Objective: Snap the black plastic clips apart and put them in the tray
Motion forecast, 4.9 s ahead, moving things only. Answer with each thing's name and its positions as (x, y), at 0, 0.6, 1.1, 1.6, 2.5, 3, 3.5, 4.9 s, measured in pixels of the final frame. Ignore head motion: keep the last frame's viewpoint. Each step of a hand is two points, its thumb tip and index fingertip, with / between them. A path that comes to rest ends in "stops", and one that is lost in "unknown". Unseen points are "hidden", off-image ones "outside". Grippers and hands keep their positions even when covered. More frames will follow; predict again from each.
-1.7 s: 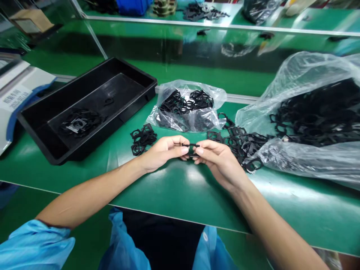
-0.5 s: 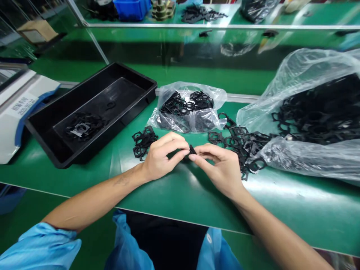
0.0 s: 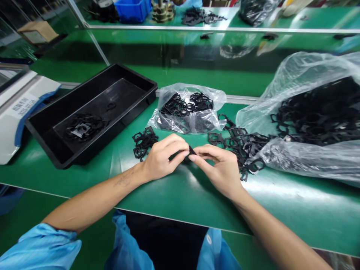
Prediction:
left hand: (188, 151)/(189, 153) (191, 149)/(188, 148) (191, 146)/(189, 144) (189, 149)/(186, 147) (185, 147)/(188, 143) (185, 146)/(186, 145) (187, 149)/(186, 146) (83, 113)/(80, 114)
right hand: (189, 153)/(191, 155) (189, 154)/(186, 156) (193, 150)/(190, 149) (197, 150)/(192, 147) (197, 150)/(198, 147) (194, 150)/(197, 142) (197, 150)/(199, 144) (222, 142)/(219, 140)

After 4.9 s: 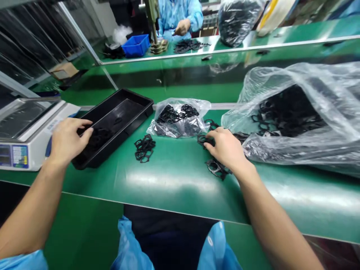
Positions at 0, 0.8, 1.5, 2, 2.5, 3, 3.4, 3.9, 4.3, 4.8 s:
black plastic clip: (208, 140) (190, 140) (180, 145) (179, 144) (177, 143) (179, 147) stops
left hand: (99, 125)/(97, 125) (145, 137)/(146, 133) (179, 153)/(177, 152) (176, 149)/(175, 139) (176, 147)/(176, 139) (178, 150)/(180, 143) (178, 151)/(180, 143) (178, 151)/(179, 142) (174, 145)/(172, 145) (175, 147)/(172, 147)
right hand: (208, 141)/(206, 140) (190, 134)/(193, 139) (179, 149)/(178, 146) (180, 145)/(181, 144) (181, 141)/(185, 144) (179, 143)/(182, 147) (180, 143)/(182, 146) (179, 146)/(183, 150) (181, 146)/(180, 147) (180, 146)/(185, 147)

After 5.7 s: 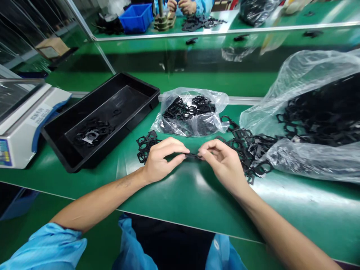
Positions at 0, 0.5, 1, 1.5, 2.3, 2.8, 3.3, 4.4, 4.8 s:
left hand: (186, 154)/(190, 153) (187, 154)/(185, 155) (191, 155)/(186, 151) (191, 156)/(186, 152) (192, 156)/(187, 158) (191, 159)/(188, 157) (188, 163)/(188, 161) (191, 160)/(191, 157) (190, 156)/(189, 152)
right hand: (199, 150)/(203, 150) (198, 157)/(198, 160) (194, 156)/(195, 156) (191, 158)/(195, 156) (191, 157)/(191, 159) (192, 157)/(195, 159) (190, 161)/(192, 164) (192, 157)/(194, 158) (191, 157)/(194, 165)

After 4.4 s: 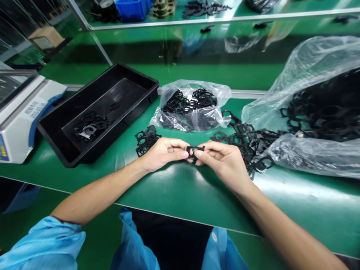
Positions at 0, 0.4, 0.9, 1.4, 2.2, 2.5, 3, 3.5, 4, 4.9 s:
black plastic clip: (194, 154) (194, 150) (194, 153) (194, 154) (197, 151) (195, 150) (195, 146) (193, 149) (193, 151) (197, 160)
left hand: (191, 155)/(191, 152) (190, 150)/(189, 147) (192, 153)/(189, 153) (194, 158)/(190, 155) (198, 151)/(192, 148) (193, 152)/(191, 148) (195, 145)/(190, 143) (191, 146)/(188, 144) (192, 149)/(187, 146) (194, 162)/(194, 153)
right hand: (192, 152)/(194, 152) (191, 151)/(194, 160) (192, 153)/(194, 153) (192, 154)/(195, 155) (195, 147)/(197, 155) (193, 148)/(195, 155) (192, 146)/(196, 148) (191, 149)/(196, 148) (192, 150)/(197, 152) (191, 154)/(198, 154)

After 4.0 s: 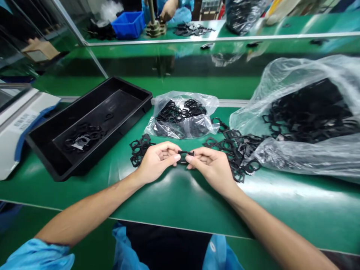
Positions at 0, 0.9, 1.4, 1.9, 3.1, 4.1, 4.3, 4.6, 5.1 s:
black plastic clip: (185, 157) (189, 165) (182, 157) (183, 156) (183, 155) (184, 155) (184, 156) (183, 159) (183, 159)
left hand: (184, 155)/(180, 152) (186, 167)/(187, 159) (184, 158)/(178, 156) (183, 156)/(179, 152) (183, 159)/(179, 152) (182, 157)/(181, 154) (182, 158)/(179, 158) (183, 165)/(180, 161) (184, 158)/(180, 157)
right hand: (184, 156)/(189, 157) (183, 160)/(190, 159) (186, 159)/(184, 160) (182, 156)/(186, 158) (184, 156)/(186, 163) (185, 155)/(187, 166) (183, 155)/(187, 165) (181, 156)/(183, 162) (182, 158)/(185, 166)

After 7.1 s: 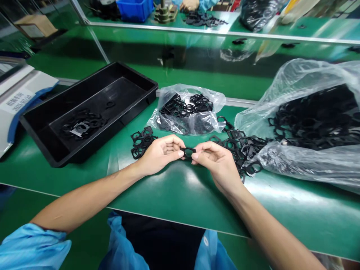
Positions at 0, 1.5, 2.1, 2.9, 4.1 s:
black plastic clip: (188, 153) (147, 134) (133, 121) hidden hidden
black plastic clip: hidden hidden (201, 154) (194, 153) (191, 148)
left hand: (186, 153)/(182, 149) (145, 133)/(147, 128) (125, 118)/(130, 115) (144, 137)/(149, 138) (184, 146)/(186, 143)
right hand: (190, 155)/(195, 153) (215, 142)/(212, 138) (203, 146)/(197, 145) (197, 150)/(198, 150) (192, 152)/(195, 149)

